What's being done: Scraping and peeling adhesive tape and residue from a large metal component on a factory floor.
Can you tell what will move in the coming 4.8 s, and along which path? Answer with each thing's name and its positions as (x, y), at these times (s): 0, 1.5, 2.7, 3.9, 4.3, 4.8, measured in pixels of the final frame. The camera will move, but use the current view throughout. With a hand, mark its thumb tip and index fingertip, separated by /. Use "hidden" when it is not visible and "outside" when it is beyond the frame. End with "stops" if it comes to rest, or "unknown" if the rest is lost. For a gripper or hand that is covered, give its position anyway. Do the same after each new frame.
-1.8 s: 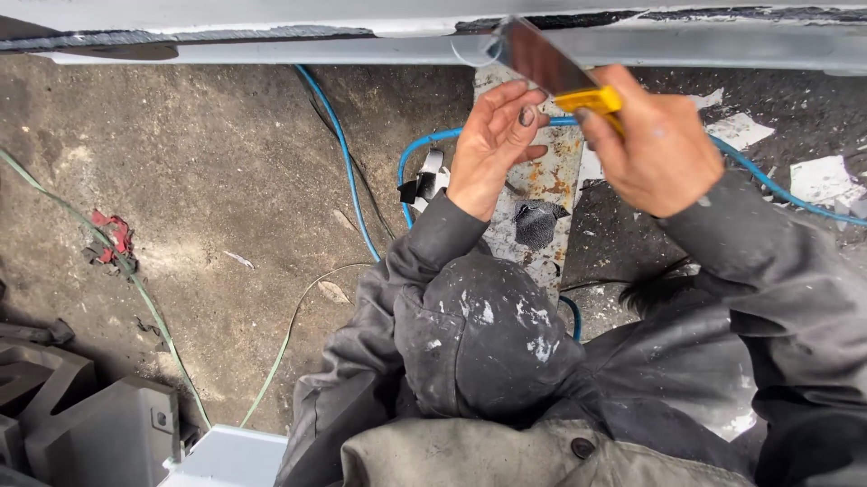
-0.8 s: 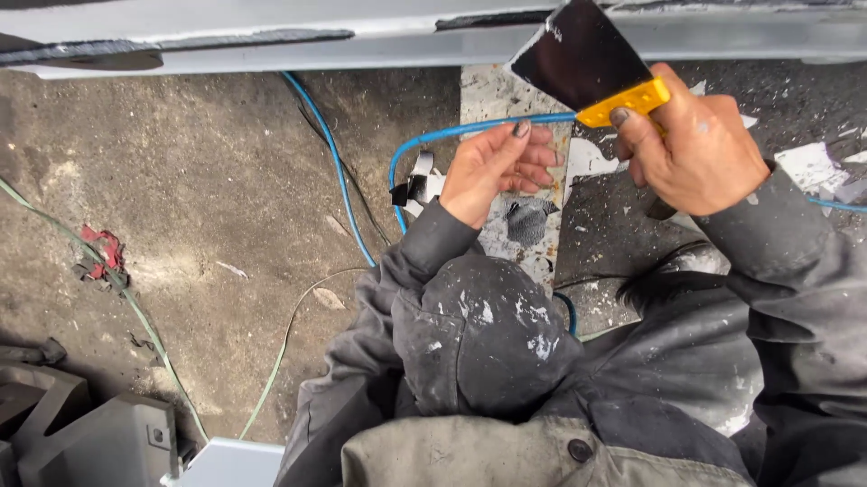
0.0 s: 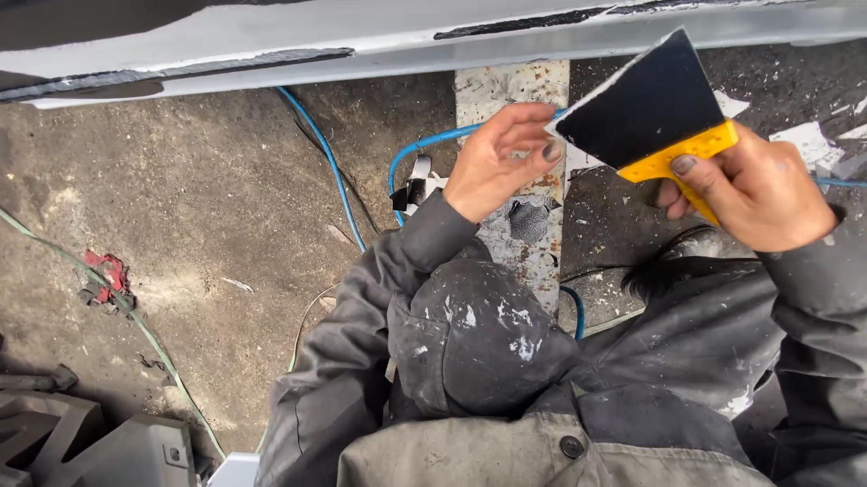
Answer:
wide metal scraper with yellow handle: (657, 124) (590, 112) (637, 94) (540, 98) (574, 103) (553, 109)
left hand: (555, 164)/(550, 114) (545, 54)/(546, 92) (573, 54)/(593, 52) (499, 67)/(515, 64) (524, 67)/(542, 74) (498, 72)/(517, 77)
right hand: (680, 171)/(673, 159) (623, 144)/(628, 154) (636, 44)/(689, 47) (551, 53)/(595, 73) (583, 54)/(633, 77) (552, 55)/(602, 69)

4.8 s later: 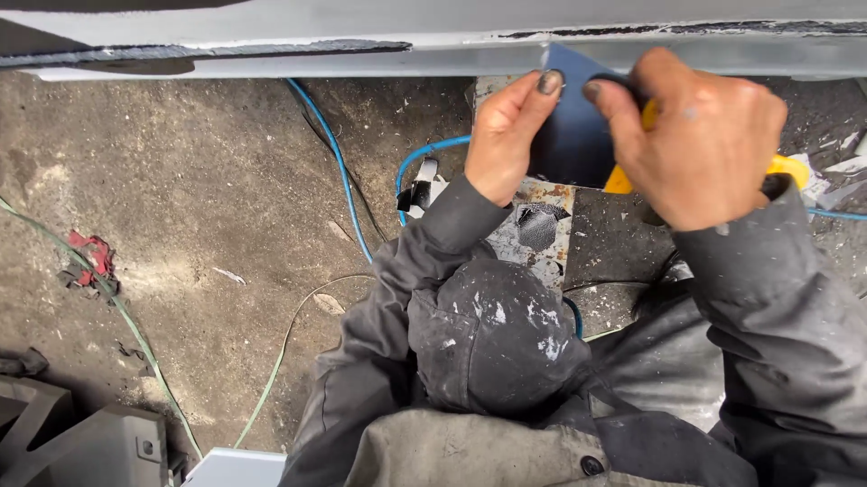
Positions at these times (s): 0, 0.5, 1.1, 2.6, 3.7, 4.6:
wide metal scraper with yellow handle: (596, 129) (606, 120) (609, 119) (609, 125) (652, 238) (528, 132)
left hand: (547, 88)/(562, 94) (555, 88)/(573, 69) (556, 83)/(579, 67) (555, 86)/(574, 71) (468, 76)/(499, 73) (531, 95)/(518, 109)
right hand: (599, 76)/(648, 94) (615, 66)/(664, 85) (615, 60)/(665, 79) (612, 57)/(660, 80) (678, 235)/(688, 241) (533, 146)/(524, 123)

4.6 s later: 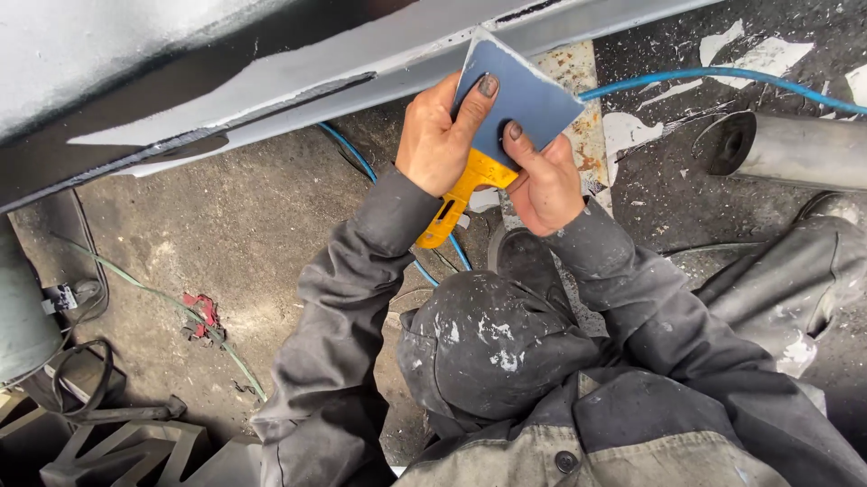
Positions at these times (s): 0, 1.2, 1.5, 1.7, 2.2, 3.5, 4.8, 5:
wide metal scraper with yellow handle: (504, 122) (513, 119) (536, 109) (584, 88) (527, 113) (636, 85) (542, 122) (549, 120)
left hand: (491, 88)/(488, 103) (494, 70)/(494, 82) (524, 57)/(530, 57) (569, 44)/(573, 51) (512, 64)/(507, 85) (625, 28)/(624, 35) (530, 61)/(522, 82) (534, 61)/(529, 80)
right hand: (514, 132)/(503, 114) (516, 140)/(509, 114) (535, 130)/(525, 105) (572, 117)/(560, 85) (530, 137)/(524, 112) (620, 110)/(614, 75) (542, 143)/(538, 115) (548, 140)/(543, 112)

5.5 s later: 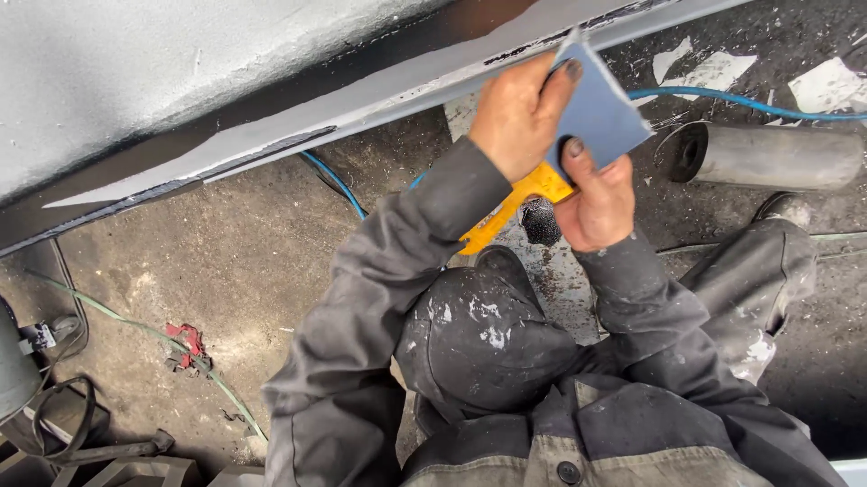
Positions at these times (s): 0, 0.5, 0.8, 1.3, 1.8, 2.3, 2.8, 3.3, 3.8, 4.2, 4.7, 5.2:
wide metal scraper with yellow handle: (583, 129) (506, 156) (505, 155) (573, 134) (568, 132) (603, 130) (584, 154) (546, 78) (542, 78) (541, 66) (583, 46) (548, 44)
long strip of black adhesive tape: (373, 57) (373, 57) (373, 57) (373, 57) (373, 57) (373, 57) (373, 57) (373, 57) (373, 57) (427, 67) (433, 57) (422, 69)
left hand: (562, 81)/(563, 87) (487, 106)/(485, 125) (484, 109)/(481, 125) (552, 81)/(554, 90) (553, 75)/(548, 89) (593, 100)/(598, 88) (520, 125)/(511, 102) (510, 93)/(498, 141) (499, 92)/(491, 142) (492, 92)/(481, 145) (472, 107)/(447, 87) (438, 106)/(466, 96)
right hand: (566, 156)/(567, 126) (507, 177)/(502, 146) (503, 178)/(498, 154) (560, 160)/(556, 133) (561, 150)/(552, 124) (594, 152)/(586, 127) (595, 208)/(601, 158) (545, 110)/(566, 75) (540, 100)/(568, 49) (535, 96)/(570, 38) (562, 62)/(613, 35) (576, 86)/(578, 45)

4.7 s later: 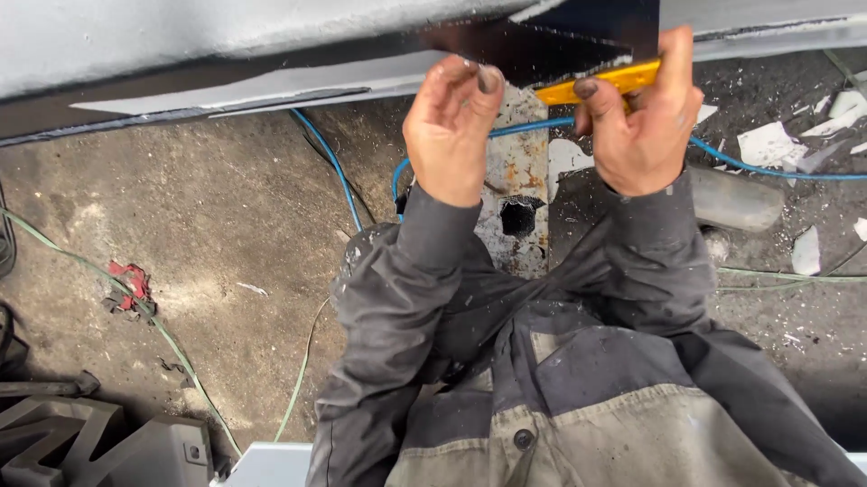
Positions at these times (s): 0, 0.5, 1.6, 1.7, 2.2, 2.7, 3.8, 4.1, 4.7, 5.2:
wide metal scraper with yellow handle: (596, 57) (573, 48) hidden hidden (424, 162) (740, 26) (655, 43) (652, 44) (404, 54) (676, 37)
long strip of black adhesive tape: (481, 37) (474, 8) (266, 324) (267, 349) (370, 199) (382, 170) stops
left hand: (497, 87)/(476, 66) (471, 80)/(492, 78) (203, 444)/(216, 440) (208, 434)/(223, 434) (298, 222)/(326, 231) (686, 91)/(669, 84) (610, 67)/(606, 65) (601, 68)/(598, 73) (437, 83)/(449, 64) (619, 59)/(627, 77)
right hand: (577, 67)/(621, 53) (586, 88)/(597, 53) unknown

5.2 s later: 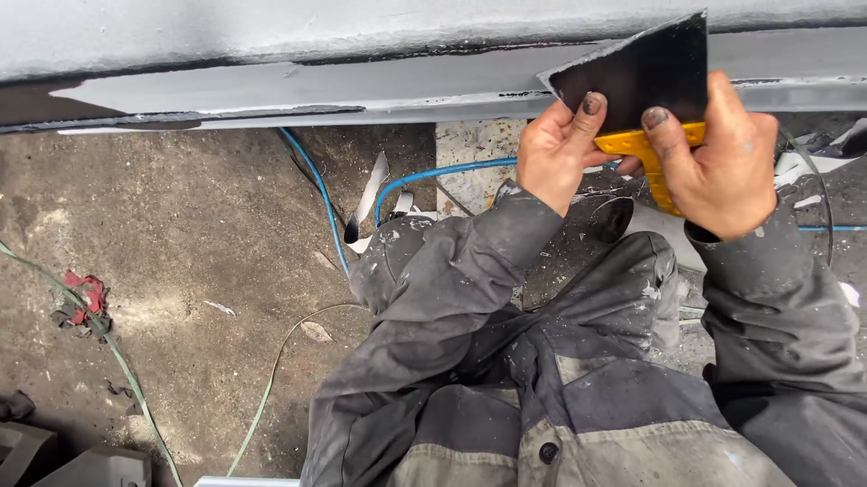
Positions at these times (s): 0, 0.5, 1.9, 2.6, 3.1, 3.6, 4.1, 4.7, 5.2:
wide metal scraper with yellow handle: (643, 95) (605, 91) (465, 105) (426, 91) (389, 116) (380, 105) (378, 115) (421, 137) (452, 171)
left hand: (596, 109)/(602, 125) (566, 110)/(570, 124) (430, 119)/(439, 108) (378, 96)/(377, 76) (354, 121)/(363, 111) (336, 110)/(344, 112) (338, 112)/(339, 107) (381, 150)/(380, 122) (382, 155)/(360, 118)
right hand: (657, 110)/(675, 102) (622, 102)/(649, 102) (470, 124)/(482, 90) (436, 107)/(452, 64) (407, 138)/(411, 111) (394, 133)/(399, 102) (390, 133)/(393, 99) (436, 149)/(445, 123) (447, 181)/(456, 160)

